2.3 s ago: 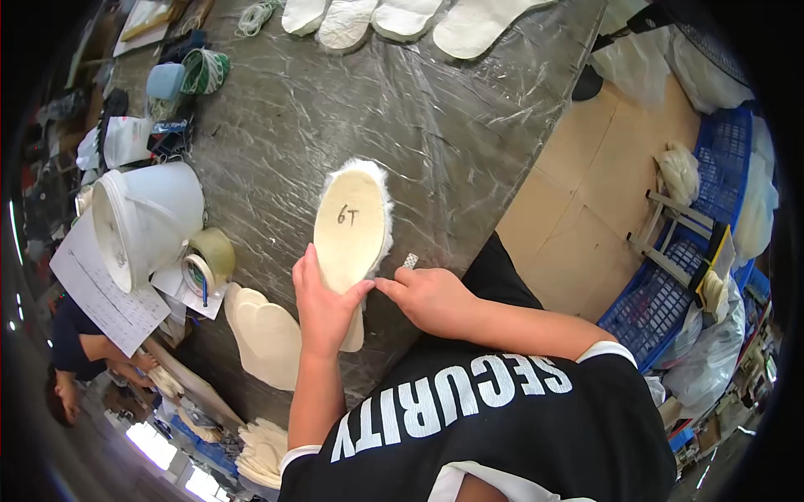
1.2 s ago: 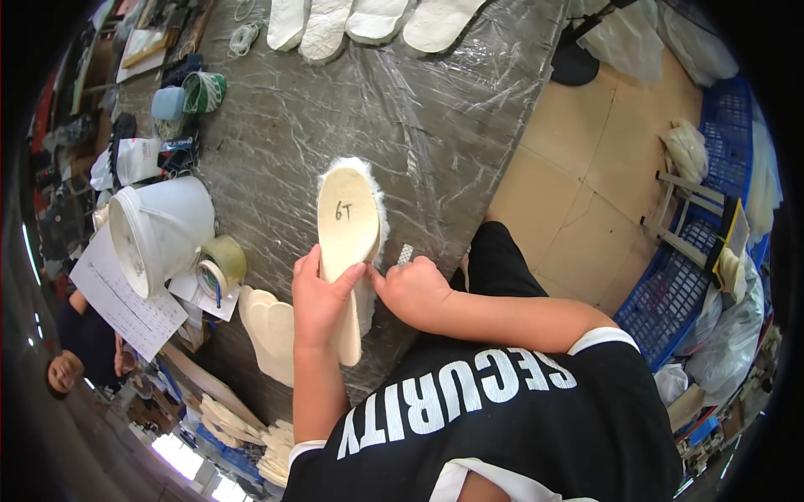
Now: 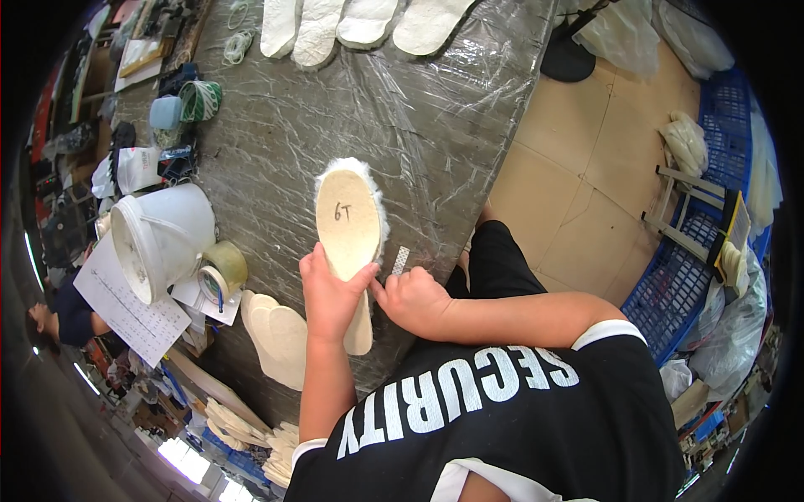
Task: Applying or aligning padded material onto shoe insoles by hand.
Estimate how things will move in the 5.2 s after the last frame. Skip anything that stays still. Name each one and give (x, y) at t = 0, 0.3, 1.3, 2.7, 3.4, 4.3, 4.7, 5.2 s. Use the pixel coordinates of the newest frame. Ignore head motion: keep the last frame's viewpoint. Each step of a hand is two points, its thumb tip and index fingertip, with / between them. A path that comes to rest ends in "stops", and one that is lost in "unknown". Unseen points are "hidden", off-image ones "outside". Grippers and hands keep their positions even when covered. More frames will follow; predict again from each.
beige insole marked 6T with white fleece padding: (349, 246) (348, 248) (375, 273) (382, 248) (383, 250) (389, 242) (388, 240) (394, 238)
left hand: (373, 271)/(327, 243) (368, 273)/(323, 245) (381, 310)/(343, 265) (385, 265)/(355, 241) (396, 269)/(351, 243) (375, 253)/(370, 240) (394, 255)/(349, 234) (407, 267)/(359, 230)
right hand: (391, 299)/(379, 281) (397, 314)/(385, 299) (399, 223)/(400, 224) (404, 248)/(408, 245) (405, 255)/(401, 246) (390, 277)/(395, 241) (392, 283)/(397, 254) (413, 311)/(419, 296)

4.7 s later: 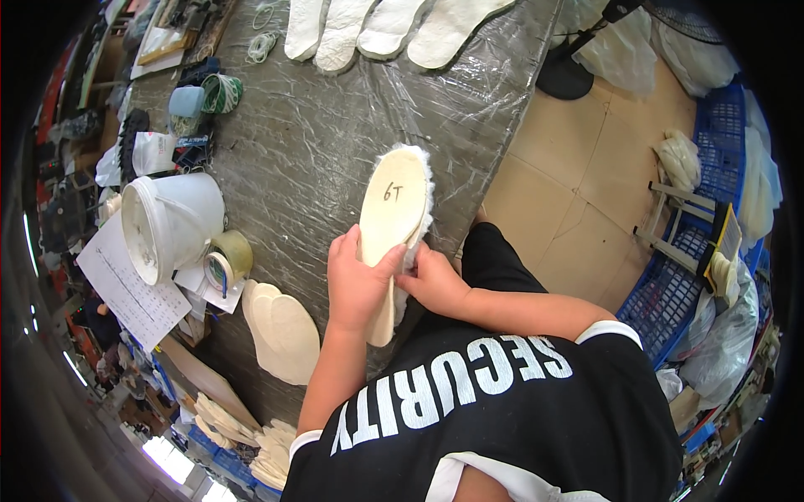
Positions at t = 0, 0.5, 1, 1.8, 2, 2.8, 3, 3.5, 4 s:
beige insole marked 6T with white fleece padding: (392, 236) (398, 234) (401, 244) (420, 248) (418, 254) (405, 253) (400, 255) (378, 258) (384, 258)
left hand: (397, 249)/(355, 229) (408, 262)/(366, 224) (382, 290)/(353, 262) (368, 305)/(362, 308) (363, 303)/(361, 309) (366, 326)/(357, 315) (364, 324)/(357, 312) (331, 313)/(346, 304) (349, 308)/(349, 310)
right hand: (394, 277)/(399, 250) (412, 305)/(418, 291) (430, 206)/(410, 174) (408, 291)/(375, 288) (419, 295)/(378, 295) (406, 294)/(371, 297) (402, 293)/(357, 288) (401, 294)/(351, 286) (397, 288)/(349, 276)

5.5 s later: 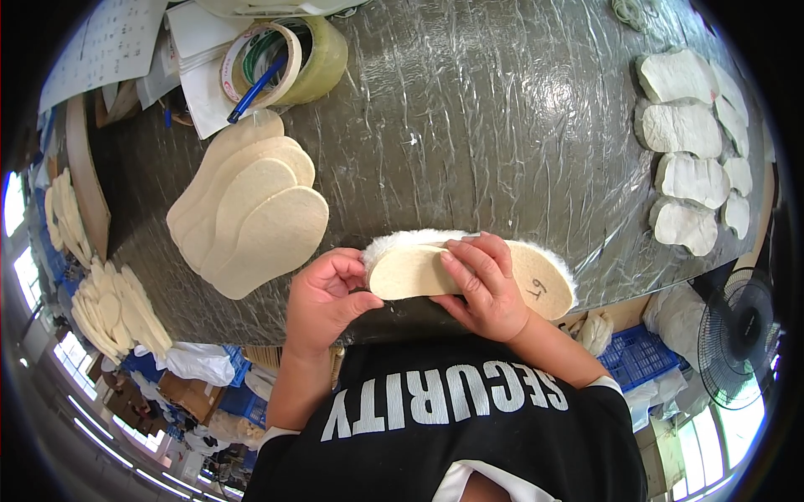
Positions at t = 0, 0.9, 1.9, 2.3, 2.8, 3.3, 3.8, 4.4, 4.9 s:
beige insole marked 6T with white fleece padding: (470, 270) (472, 270) (469, 240) (463, 240) (465, 241) (483, 259) (469, 264) (461, 261) (450, 271)
left hand: (373, 291)/(364, 279) (413, 268)/(413, 251) (397, 264)/(397, 266) (390, 258)/(398, 267) (394, 273)/(397, 274) (424, 307)/(418, 306) (413, 329)/(404, 329) (418, 347)/(407, 347) (437, 303)/(428, 305)
right hand: (440, 296)/(440, 258) (459, 262)/(468, 236) (448, 295)/(440, 291) (440, 296)/(436, 297) (447, 302)/(445, 280) (449, 298)/(450, 274) (492, 299)/(467, 277) (479, 261)/(473, 191) (477, 260)/(453, 199)

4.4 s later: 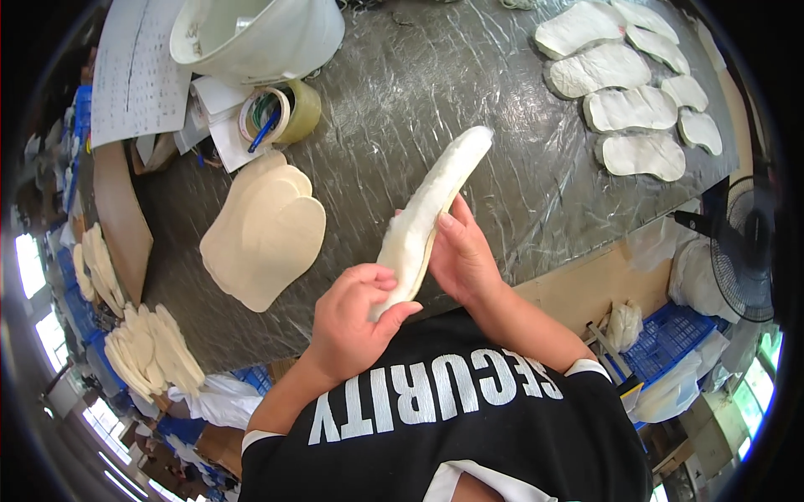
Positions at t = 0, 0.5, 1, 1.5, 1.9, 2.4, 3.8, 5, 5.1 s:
beige insole marked 6T with white fleece padding: (425, 223) (419, 234) (422, 241) (423, 244) (426, 235) (444, 212) (445, 297) stops
left hand: (405, 300)/(391, 294) (411, 258)/(406, 262) (424, 267)/(419, 274) (417, 269)/(409, 276) (432, 283)/(410, 267) (408, 278)/(399, 253) (427, 306)/(420, 291) (432, 308)/(440, 293) (428, 307)/(435, 291)
right hand: (436, 217)/(434, 181) (434, 216)/(414, 186) (431, 224)/(416, 197) (434, 222)/(419, 200) (435, 219)/(435, 195) (456, 223)/(475, 203) (452, 304)/(455, 286) (461, 297)/(459, 297) (459, 295)/(456, 293)

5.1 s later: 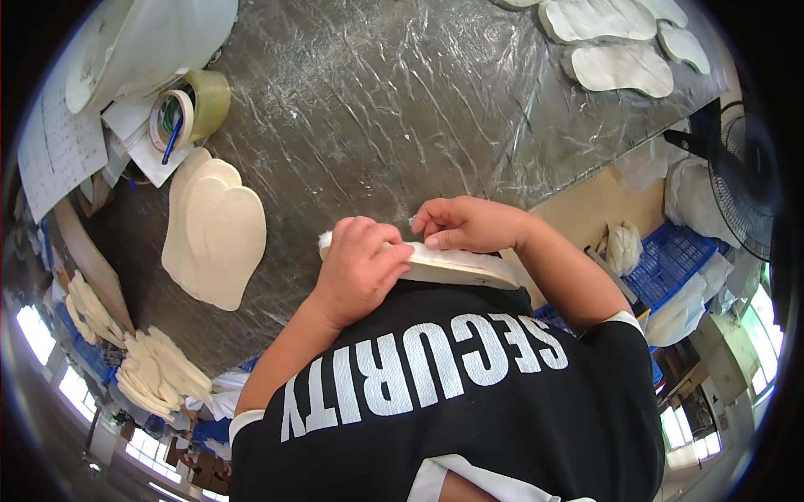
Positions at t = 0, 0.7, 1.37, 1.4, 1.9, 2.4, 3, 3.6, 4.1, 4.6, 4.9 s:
beige insole marked 6T with white fleece padding: (421, 260) (410, 253) (408, 251) (408, 251) (415, 253) (395, 230) (379, 213) (398, 231) (419, 235) (431, 244) (415, 240)
left hand: (398, 271)/(399, 254) (348, 255)/(345, 247) (369, 270)/(364, 268) (369, 268)/(363, 266) (390, 302)/(376, 296) (369, 287)/(362, 279) (369, 296)/(360, 281) (347, 284)/(339, 274) (350, 249)/(371, 242) (360, 265)/(372, 217) (358, 273)/(370, 233)
right hand: (429, 252)/(427, 249) (355, 243)/(367, 243) (359, 221)/(369, 233) (358, 221)/(368, 233) (304, 179)/(315, 192) (364, 213)/(369, 197) (328, 206)/(316, 176) (407, 160)/(404, 137) (409, 269)/(401, 263) (448, 309)/(452, 297) (421, 278)/(417, 273)

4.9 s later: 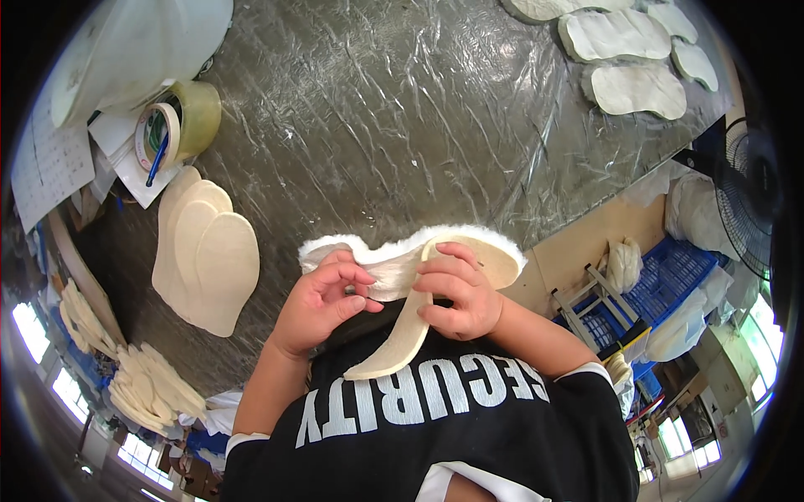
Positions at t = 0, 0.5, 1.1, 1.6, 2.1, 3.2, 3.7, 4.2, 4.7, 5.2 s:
beige insole marked 6T with white fleece padding: (417, 274) (410, 270) (409, 271) (407, 265) (406, 266) (409, 255) (410, 254) (402, 259) (383, 175) (423, 268)
left hand: (357, 307)/(369, 264) (308, 364)/(322, 285) (328, 298)/(321, 290) (334, 290)/(317, 285) (329, 272)/(317, 271) (329, 264)/(324, 264) (331, 263)/(325, 261) (352, 289)/(339, 282) (403, 307)/(395, 296) (346, 280)/(347, 259)
right hand: (423, 313)/(419, 310) (413, 302)/(413, 284) (446, 274)/(437, 258) (449, 274)/(432, 257) (423, 305)/(417, 272) (408, 293)/(382, 262) (397, 298)/(384, 259) (410, 259)/(399, 236) (399, 260)/(402, 174) (504, 306)/(397, 245)

